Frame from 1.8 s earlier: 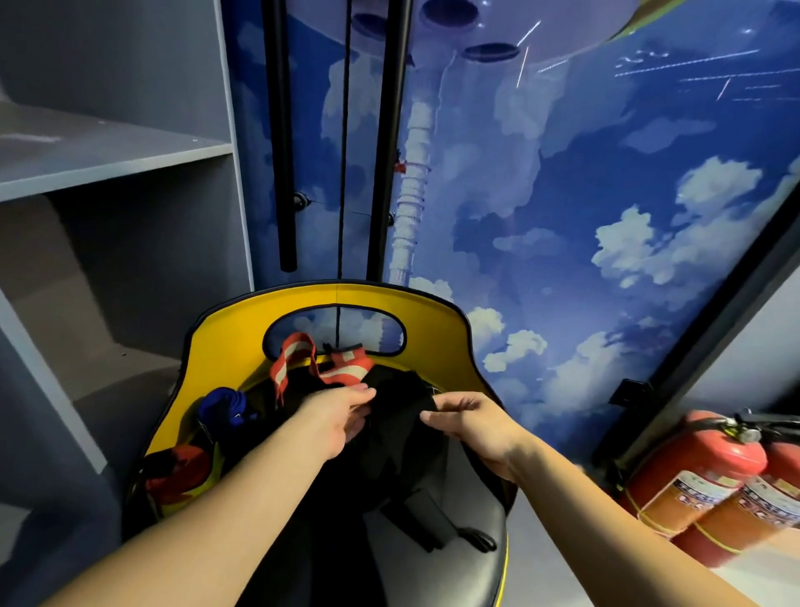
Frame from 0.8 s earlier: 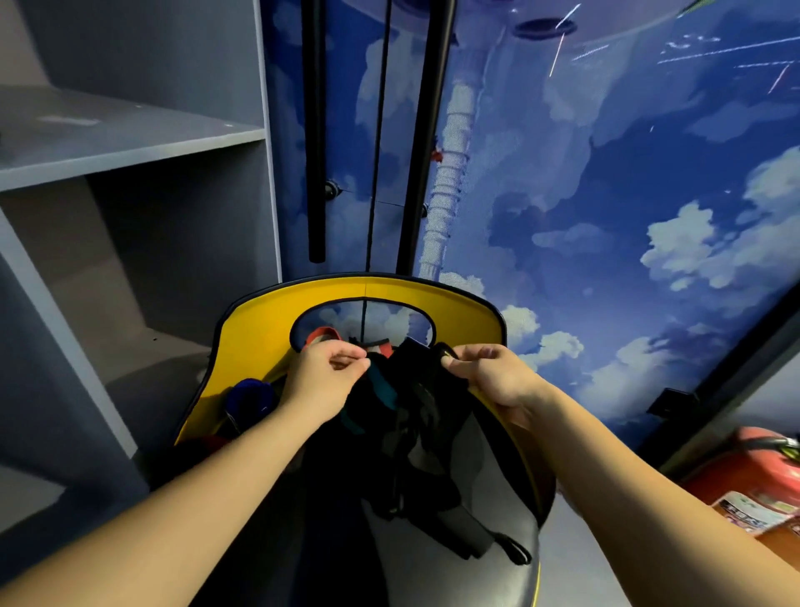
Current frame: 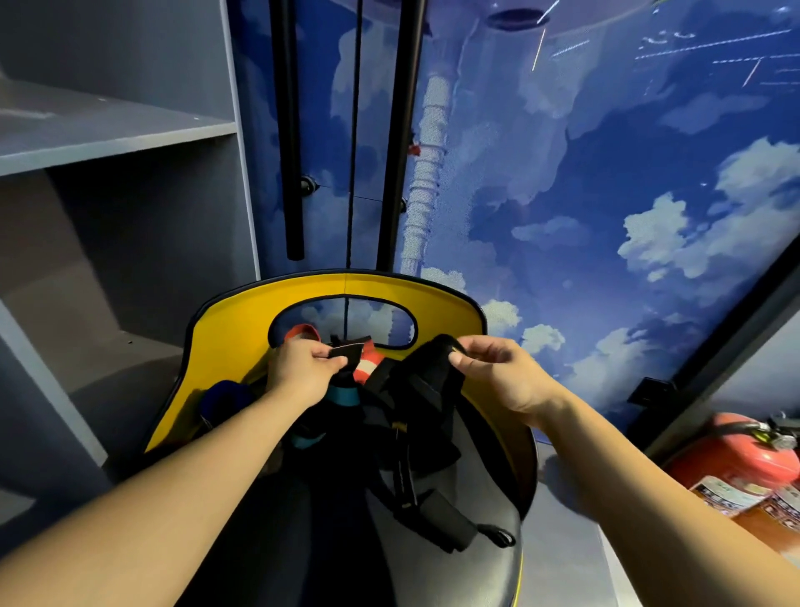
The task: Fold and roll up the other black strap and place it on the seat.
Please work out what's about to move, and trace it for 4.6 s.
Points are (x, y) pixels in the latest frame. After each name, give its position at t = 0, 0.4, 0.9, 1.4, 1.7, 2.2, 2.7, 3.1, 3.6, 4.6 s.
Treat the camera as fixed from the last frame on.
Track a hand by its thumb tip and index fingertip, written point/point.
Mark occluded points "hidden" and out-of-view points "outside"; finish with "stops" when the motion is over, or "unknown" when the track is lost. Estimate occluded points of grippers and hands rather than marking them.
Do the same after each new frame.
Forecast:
black wrist strap with yellow logo: (422, 426) (436, 405) (418, 428) (404, 411) (403, 413) (408, 399) (400, 410) (399, 415) (398, 403) (438, 350)
left hand: (342, 355)/(338, 359) (341, 354)/(340, 346) (384, 354)/(383, 348) (385, 337)/(383, 314) (380, 362)/(381, 341) (368, 348)/(367, 319) (379, 363)/(385, 354) (375, 349)/(360, 363) (372, 361)/(365, 351) (358, 276)/(377, 281)
right hand: (450, 355)/(444, 364) (465, 315)/(452, 313) (440, 368)/(428, 370) (435, 325)/(434, 348) (412, 336)/(420, 351) (433, 345)/(426, 347) (431, 355)/(426, 359) (435, 363)/(428, 355) (430, 371)/(421, 365) (497, 279)/(488, 281)

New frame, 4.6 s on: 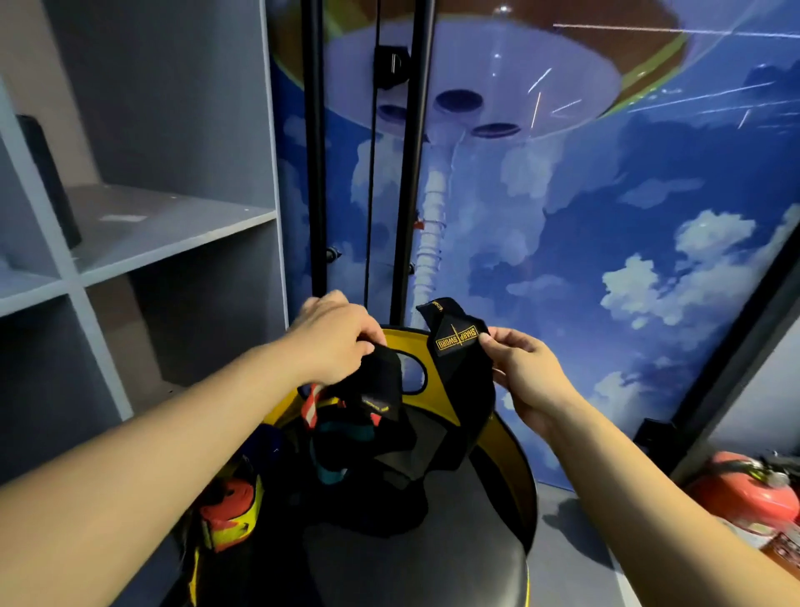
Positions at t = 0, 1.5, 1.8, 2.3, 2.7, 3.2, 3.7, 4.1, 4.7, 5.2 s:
black wrist strap with yellow logo: (438, 394) (434, 361) (425, 365) (411, 380) (399, 382) (401, 390) (408, 369) (407, 375) (398, 375) (437, 371)
left hand: (376, 338)/(390, 342) (354, 337)/(362, 391) (366, 313)/(380, 338) (363, 283)/(367, 274) (347, 261)/(360, 257) (350, 234)/(356, 247) (338, 224)/(336, 225) (327, 227)/(315, 232) (310, 243)/(301, 248) (319, 257)/(307, 261)
right hand: (480, 338)/(473, 340) (462, 292)/(457, 295) (454, 305)/(451, 305) (451, 322)/(446, 326) (436, 332)/(437, 326) (438, 347)/(441, 341) (459, 357)/(451, 357) (462, 340)/(445, 331) (441, 335)/(434, 329) (474, 323)/(461, 310)

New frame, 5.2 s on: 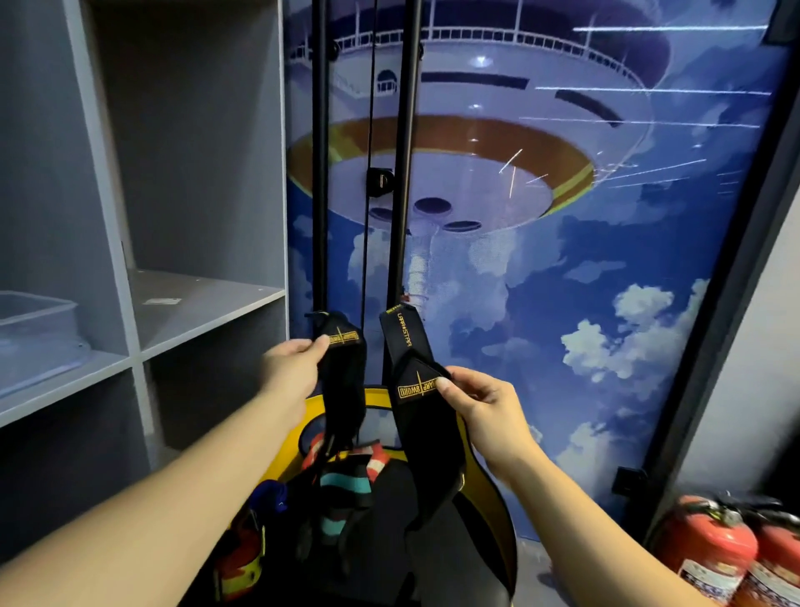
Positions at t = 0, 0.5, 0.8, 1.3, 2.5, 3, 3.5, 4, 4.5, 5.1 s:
black wrist strap with yellow logo: (415, 419) (397, 407) (397, 410) (399, 414) (382, 416) (403, 424) (397, 446) (390, 499) (376, 566) (381, 521)
left hand: (328, 336)/(319, 338) (365, 363)/(362, 352) (366, 360)/(376, 343) (368, 359)/(386, 347) (387, 341)/(396, 327) (371, 324)/(375, 318) (373, 324)/(374, 326) (365, 399)/(363, 403) (360, 482)/(355, 479) (369, 440)/(365, 441)
right hand: (438, 383)/(429, 374) (434, 349)/(423, 338) (418, 349)/(414, 343) (420, 349)/(421, 340) (411, 342)/(404, 332) (425, 329)/(425, 322) (446, 330)/(441, 328) (412, 400)/(415, 400) (391, 481)/(395, 481) (394, 440)/(399, 442)

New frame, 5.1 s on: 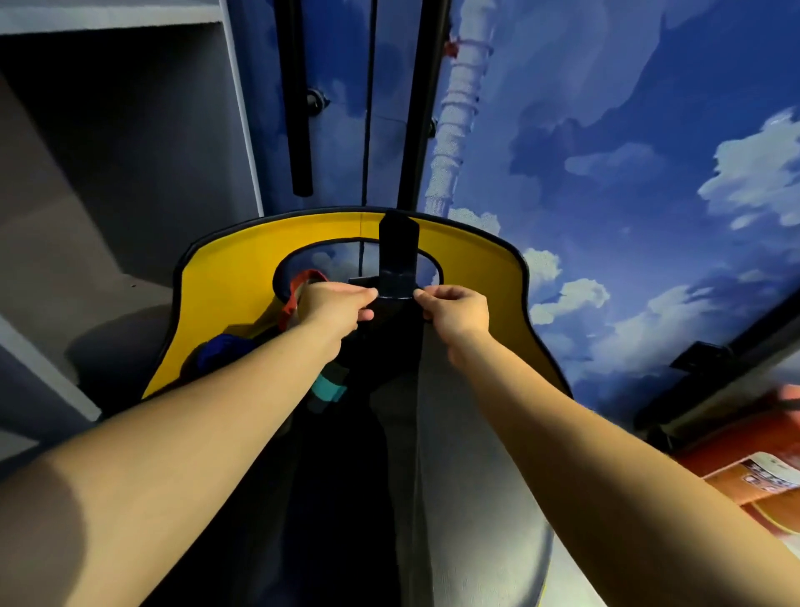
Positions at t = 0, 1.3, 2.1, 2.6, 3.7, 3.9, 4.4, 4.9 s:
black wrist strap with yellow logo: (390, 400) (389, 540) (392, 500) (392, 533) (395, 490) (395, 488) (394, 481) (394, 467)
left hand: (375, 290)/(369, 291) (338, 501)/(351, 506) (362, 590)/(357, 557) outside outside outside outside (368, 592)/(370, 568)
right hand: (415, 293)/(422, 295) (438, 518)/(428, 515) (427, 595)/(424, 558) outside outside outside outside (412, 604)/(411, 578)

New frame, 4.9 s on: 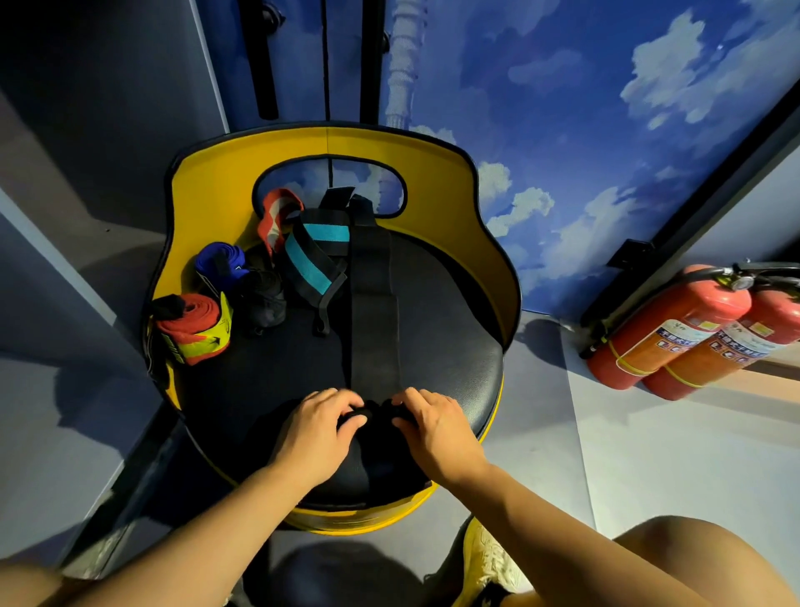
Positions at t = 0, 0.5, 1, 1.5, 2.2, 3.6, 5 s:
left hand: (361, 413)/(362, 400) (362, 427)/(357, 391) (354, 420)/(353, 402) (353, 401)/(344, 384) (369, 403)/(357, 373) (360, 367)/(354, 362) (357, 374)/(346, 361)
right hand: (395, 416)/(393, 402) (394, 418)/(393, 387) (395, 418)/(393, 403) (399, 395)/(408, 389) (393, 385)/(400, 375) (388, 361)/(403, 376) (386, 377)/(400, 367)

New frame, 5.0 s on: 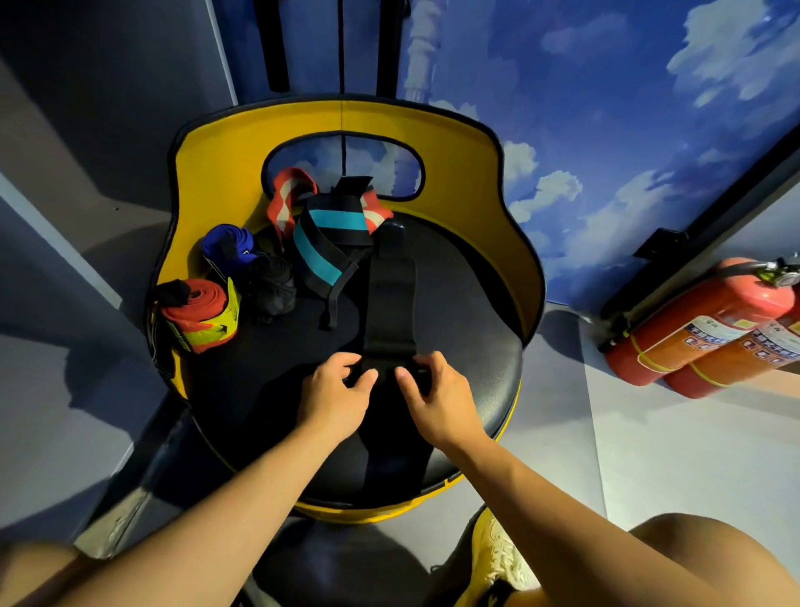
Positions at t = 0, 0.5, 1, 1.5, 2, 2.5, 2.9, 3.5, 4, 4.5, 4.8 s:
black wrist strap with yellow logo: (391, 319) (389, 328) (385, 322) (385, 339) (383, 331) (384, 336) (385, 354) (385, 334) (386, 344) stops
left hand: (369, 367)/(358, 353) (365, 391)/(355, 362) (368, 355)/(361, 350) (373, 388)/(363, 370) (373, 353)/(364, 346) (370, 388)/(360, 358) (372, 376)/(364, 381) (373, 344)/(359, 356) (376, 376)/(362, 364) (370, 355)/(352, 357) (371, 335)/(361, 338)
right hand: (399, 372)/(414, 361) (406, 396)/(420, 365) (404, 357)/(414, 350) (405, 395)/(414, 355) (400, 355)/(419, 360) (402, 391)/(406, 353) (402, 381)/(420, 365) (402, 344)/(415, 348) (401, 373)/(416, 353) (405, 349)/(419, 378) (401, 358)/(404, 348)

